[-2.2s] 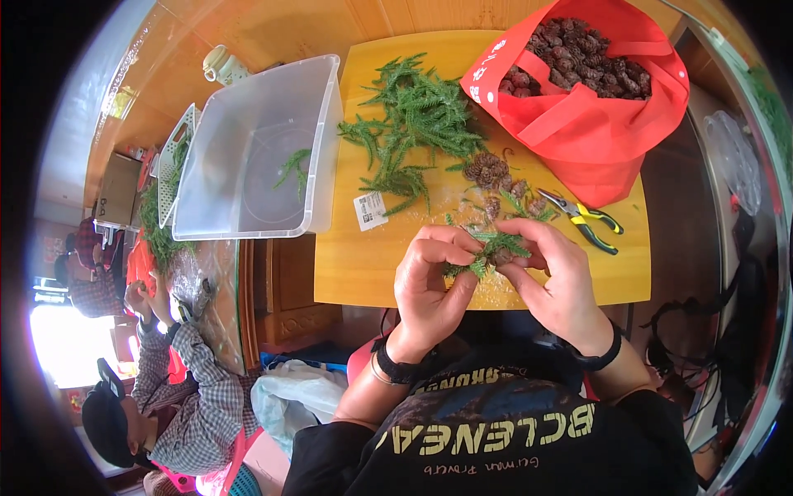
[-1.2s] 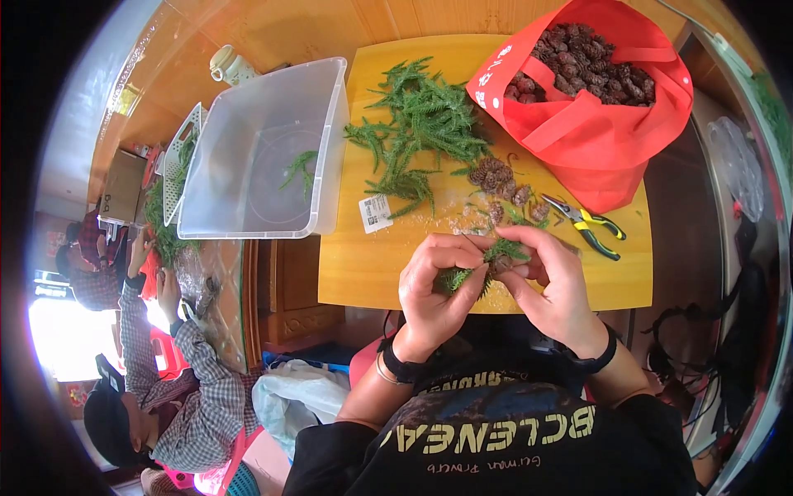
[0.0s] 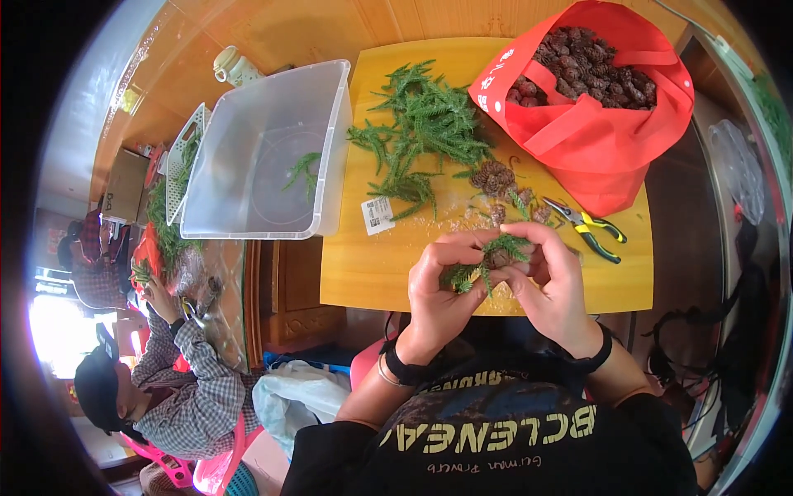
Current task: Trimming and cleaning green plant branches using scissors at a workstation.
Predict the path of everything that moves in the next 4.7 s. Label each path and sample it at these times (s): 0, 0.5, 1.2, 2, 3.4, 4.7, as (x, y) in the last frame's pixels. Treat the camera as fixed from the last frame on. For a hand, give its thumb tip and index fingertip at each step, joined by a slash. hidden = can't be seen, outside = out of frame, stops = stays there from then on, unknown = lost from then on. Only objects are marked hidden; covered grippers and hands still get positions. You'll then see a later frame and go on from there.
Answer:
green sprig with pine cone: (491, 260) (504, 264) (506, 293) (506, 299) (511, 277) (481, 283)
yellow and black pliers: (584, 226) (584, 226) (584, 226) (584, 226) (582, 223) (555, 278)
left hand: (498, 273)/(474, 259) (486, 273)/(478, 266) (504, 292)/(499, 278) (508, 298)/(504, 281) (502, 283)/(491, 260) (473, 284)/(456, 257)
right hand: (503, 273)/(507, 228) (543, 263)/(543, 210) (514, 286)/(504, 257) (520, 279)/(527, 267) (595, 238)/(599, 224) (580, 324)/(580, 312)

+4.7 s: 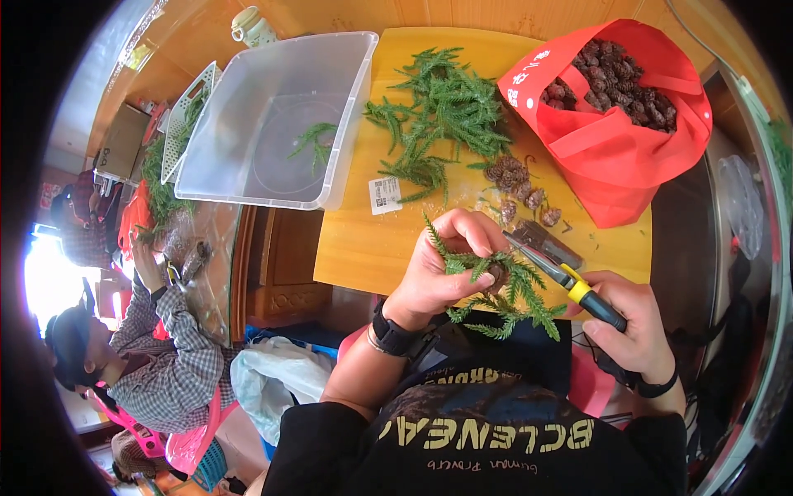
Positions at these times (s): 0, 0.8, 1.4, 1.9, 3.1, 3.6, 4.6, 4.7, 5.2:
green sprig with pine cone: (499, 279) (501, 282) (485, 289) (485, 290) (487, 284) (502, 262) (490, 252) (481, 246) (505, 288)
yellow and black pliers: (570, 283) (574, 277) (576, 276) (575, 277) (574, 274) (571, 264) (572, 258) (583, 232) (580, 223)
left hand: (491, 279)/(477, 249) (497, 281)/(485, 253) (479, 271)/(479, 251) (477, 274)/(479, 252) (482, 268)/(482, 243) (499, 258)/(501, 244) (481, 250)/(473, 231) (473, 245)/(462, 223) (502, 285)/(500, 258)
right hand: (589, 331)/(587, 319) (592, 321)/(603, 303) (600, 316)/(605, 292) (597, 311)/(608, 293) (591, 316)/(595, 293) (593, 311)/(605, 303) (586, 301)/(586, 277) (589, 281)/(592, 262) (582, 269)/(587, 246)

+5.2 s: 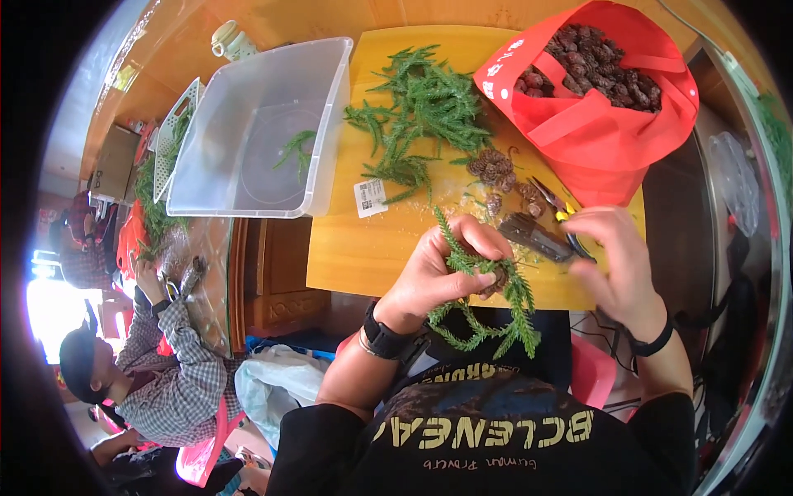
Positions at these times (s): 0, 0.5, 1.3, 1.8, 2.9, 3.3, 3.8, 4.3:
green sprig with pine cone: (491, 283) (519, 290) (510, 294) (523, 304) (514, 301) (511, 296) (511, 311) (502, 277)
left hand: (487, 281)/(484, 253) (515, 291)/(516, 273) (500, 295)/(500, 270) (513, 295)/(523, 280) (511, 303)/(511, 283) (511, 301)/(509, 280) (506, 315)/(502, 285) (499, 284)/(496, 265)
right hand: (571, 258)/(574, 234) (547, 264)/(552, 261) (542, 281)/(555, 244) (549, 282)/(561, 276) (558, 280)/(571, 270) (560, 276)/(567, 254) (561, 286)/(567, 276) (575, 270)/(569, 246)

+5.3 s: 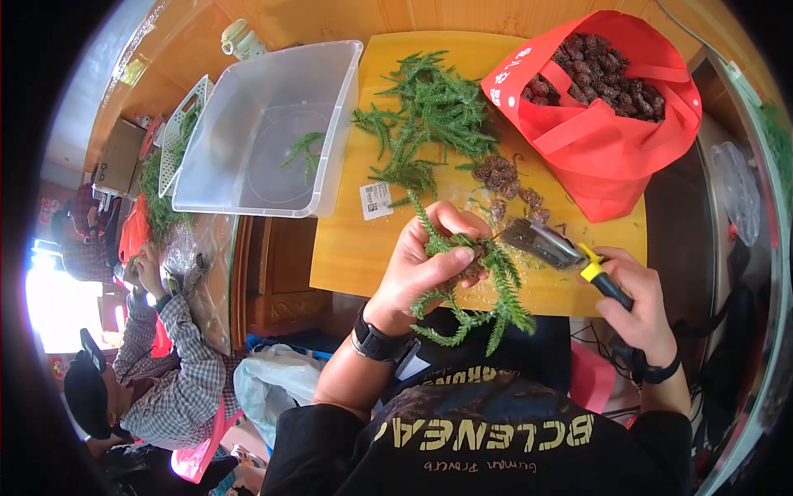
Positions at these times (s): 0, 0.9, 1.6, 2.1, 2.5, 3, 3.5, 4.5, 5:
green sprig with pine cone: (481, 268) (479, 281) (503, 256) (491, 279) (493, 280) (493, 276) (494, 275) (476, 295) (478, 329)
yellow and black pliers: (585, 262) (573, 270) (572, 271) (578, 270) (569, 272) (562, 274) (560, 285) (552, 316) (563, 341)
left hand: (467, 251)/(466, 231) (475, 278)/(469, 248) (489, 270)/(494, 261) (482, 279)/(468, 259) (482, 277)/(465, 256) (481, 271)/(469, 244) (484, 265)/(473, 251) (481, 303)/(481, 285) (476, 328)/(489, 320)
right hand: (601, 298)/(602, 289) (584, 317)/(601, 290) (584, 315)/(594, 311) (594, 320)/(586, 291) (582, 324)/(588, 296) (574, 318)/(601, 305) (585, 324)/(605, 310) (611, 326)/(581, 354) (619, 367)/(587, 380)

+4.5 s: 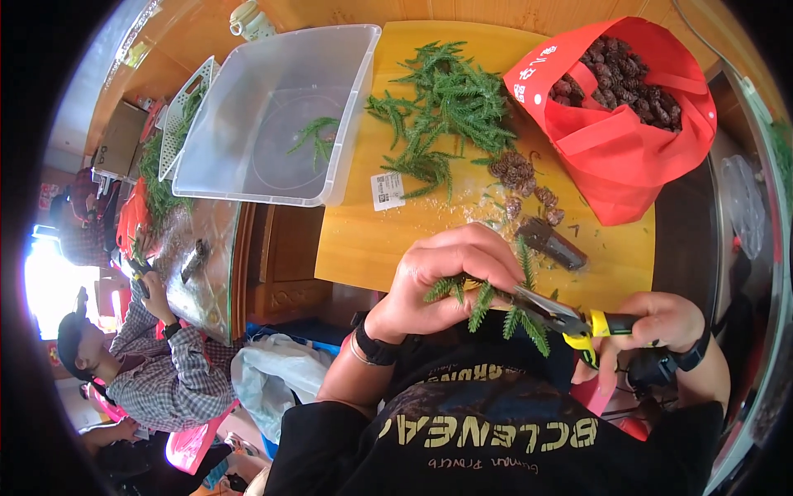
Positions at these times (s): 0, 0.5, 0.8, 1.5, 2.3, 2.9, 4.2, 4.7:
green sprig with pine cone: (501, 300) (504, 336) (489, 346) (502, 272) (512, 281) (515, 281) (507, 281) (506, 291)
yellow and black pliers: (580, 326) (588, 349) (588, 350) (579, 269) (582, 276) (582, 276) (597, 272) (588, 277)
left hand: (506, 309)/(506, 289) (504, 336)/(512, 326) (480, 334)/(483, 328) (507, 268)/(496, 255) (510, 276)/(501, 265) (506, 272)/(503, 264) (514, 291)/(502, 264) (507, 295)/(498, 278)
right hand: (627, 335)/(595, 360) (632, 376)/(599, 386) (635, 377)/(611, 392) (598, 308)/(617, 291) (602, 301)/(623, 291) (604, 307)/(629, 297) (608, 302)/(624, 276) (607, 303)/(623, 278)

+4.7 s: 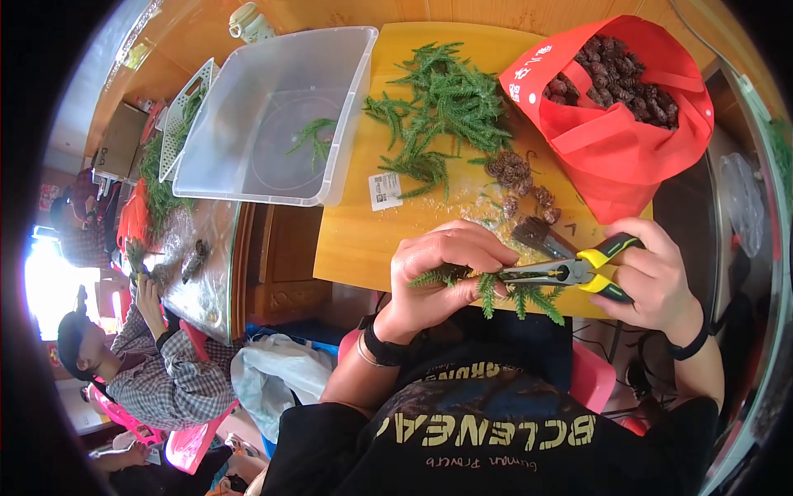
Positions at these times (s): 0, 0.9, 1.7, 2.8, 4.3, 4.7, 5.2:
green sprig with pine cone: (498, 284) (502, 286) (512, 265) (500, 305) (503, 311) (508, 293) (493, 261)
yellow and black pliers: (582, 272) (583, 274) (593, 272) (590, 268) (592, 280) (584, 277) (605, 262)
left hand: (500, 288)/(491, 271) (507, 291)/(497, 273) (497, 282)/(497, 280) (492, 299)/(494, 271) (500, 309)/(492, 279) (509, 299)/(506, 265) (475, 255)/(473, 228)
right hand: (602, 298)/(617, 272) (605, 291)/(630, 280) (610, 295)/(623, 267) (602, 297)/(617, 265) (596, 321)/(608, 290) (589, 317)/(606, 291) (606, 303)/(611, 276)

